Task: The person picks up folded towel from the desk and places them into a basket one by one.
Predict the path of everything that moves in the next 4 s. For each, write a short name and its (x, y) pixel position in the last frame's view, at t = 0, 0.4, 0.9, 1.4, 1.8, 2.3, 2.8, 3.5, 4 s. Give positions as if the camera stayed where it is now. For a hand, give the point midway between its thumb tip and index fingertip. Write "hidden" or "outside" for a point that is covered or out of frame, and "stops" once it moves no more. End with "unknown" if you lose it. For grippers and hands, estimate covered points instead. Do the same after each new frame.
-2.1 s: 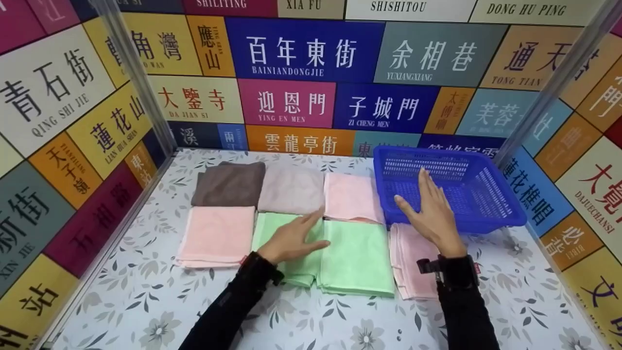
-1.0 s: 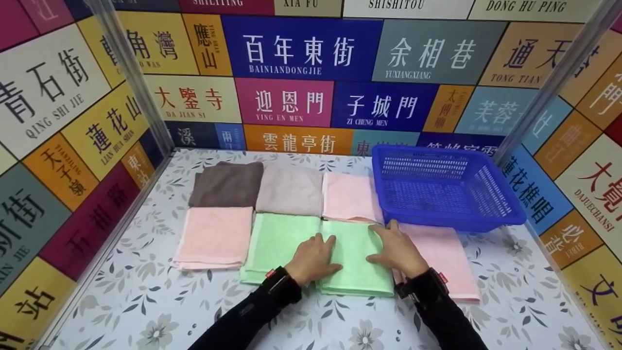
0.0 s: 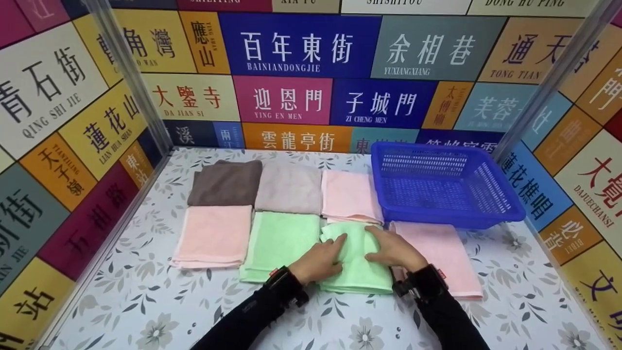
green folded towel: (355, 257) (355, 256) (352, 250) (368, 208) (401, 174) (414, 175) (410, 185) stops
left hand: (349, 245) (348, 244) (346, 235) (366, 199) (396, 172) (407, 178) (401, 194) unknown
right hand: (372, 237) (372, 237) (369, 229) (384, 190) (417, 158) (430, 161) (425, 180) (423, 199) (424, 196)

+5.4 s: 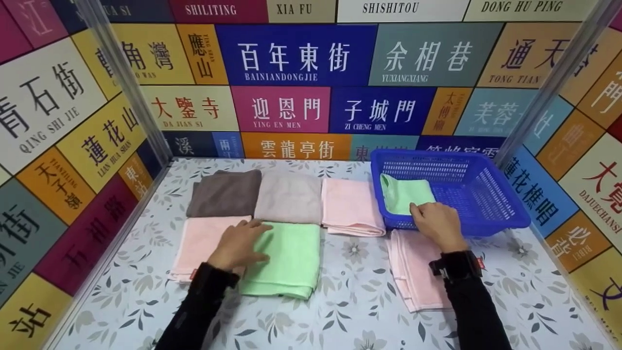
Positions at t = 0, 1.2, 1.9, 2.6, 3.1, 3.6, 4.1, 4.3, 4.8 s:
green folded towel: (283, 259) (343, 275) (342, 274) (343, 275) (343, 274) (344, 246) (357, 225) (368, 221) (406, 186)
left hand: (282, 237) (336, 268) (332, 252) (338, 260) (338, 261) (336, 235) (349, 215) (360, 210) (393, 179)
right hand: (424, 210) (423, 209) (354, 244) (358, 250) (358, 247) (362, 231) (379, 208) (391, 206) (428, 173)

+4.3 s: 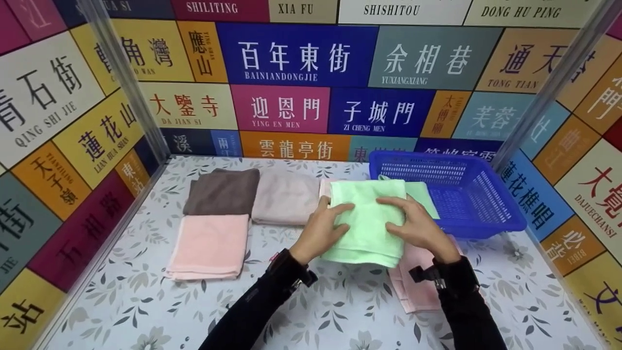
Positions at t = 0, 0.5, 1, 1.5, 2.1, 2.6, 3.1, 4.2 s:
green folded towel: (365, 222) (404, 187) (414, 181) (411, 187) (410, 192) stops
left hand: (358, 211) (391, 180) (402, 178) (404, 189) (402, 198) (397, 203) (396, 202) (408, 187)
right hand: (389, 207) (426, 175) (436, 170) (431, 183) (429, 195) (430, 199) (429, 200) (425, 203)

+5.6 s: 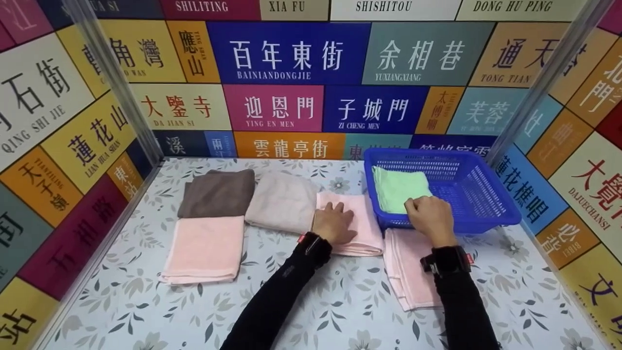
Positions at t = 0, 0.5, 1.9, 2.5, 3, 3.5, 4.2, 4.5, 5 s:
pink folded towel: (350, 224) (350, 252) (347, 268) (350, 268) (350, 265) (375, 215) (384, 199) (397, 192) (408, 181)
left hand: (359, 218) (360, 247) (339, 247) (348, 260) (348, 254) (369, 206) (374, 193) (384, 185) (395, 178)
right hand: (421, 204) (421, 204) (366, 242) (361, 244) (362, 235) (393, 193) (407, 183) (420, 177) (431, 169)

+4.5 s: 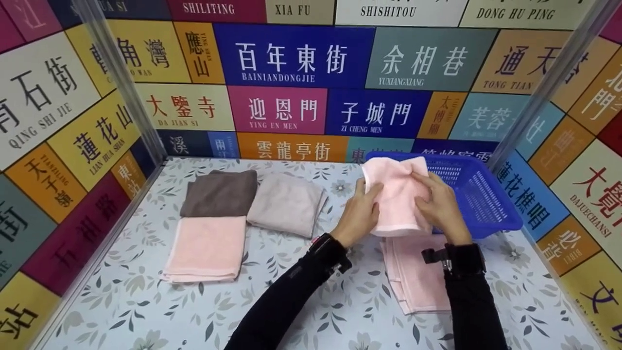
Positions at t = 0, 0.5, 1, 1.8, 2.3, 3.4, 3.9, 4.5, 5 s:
pink folded towel: (398, 195) (410, 184) (408, 189) stops
light grey folded towel: (287, 205) (287, 205) (287, 205) (287, 205) (287, 205) (287, 205) (287, 205) (293, 205) (299, 219)
left hand: (386, 188) (397, 182) (399, 187) (401, 195) (399, 197) (400, 185) (309, 190) (302, 202) (305, 213)
right hand: (422, 181) (433, 174) (429, 183) (421, 190) (421, 193) (417, 203) stops

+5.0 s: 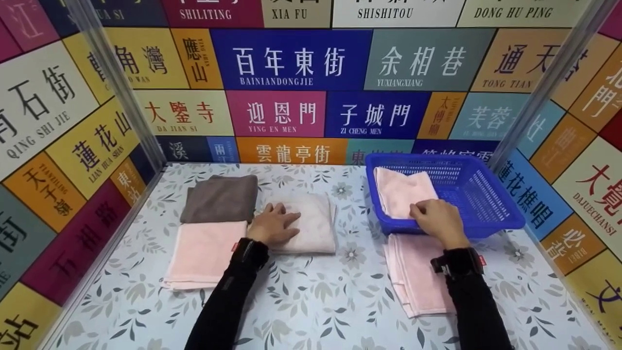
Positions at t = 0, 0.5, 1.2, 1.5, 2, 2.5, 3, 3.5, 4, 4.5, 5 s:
light grey folded towel: (300, 224) (302, 246) (304, 258) (324, 264) (340, 270) (338, 271) (340, 270) (343, 254) (381, 208) (405, 179) (407, 182)
left hand: (306, 217) (304, 242) (306, 255) (327, 261) (341, 263) (324, 257) (331, 265) (333, 249) (371, 219) (396, 191) (403, 194)
right hand: (417, 207) (417, 207) (416, 207) (417, 208) (417, 197) (363, 245) (352, 254) (356, 238) (401, 195) (424, 174) (431, 177)

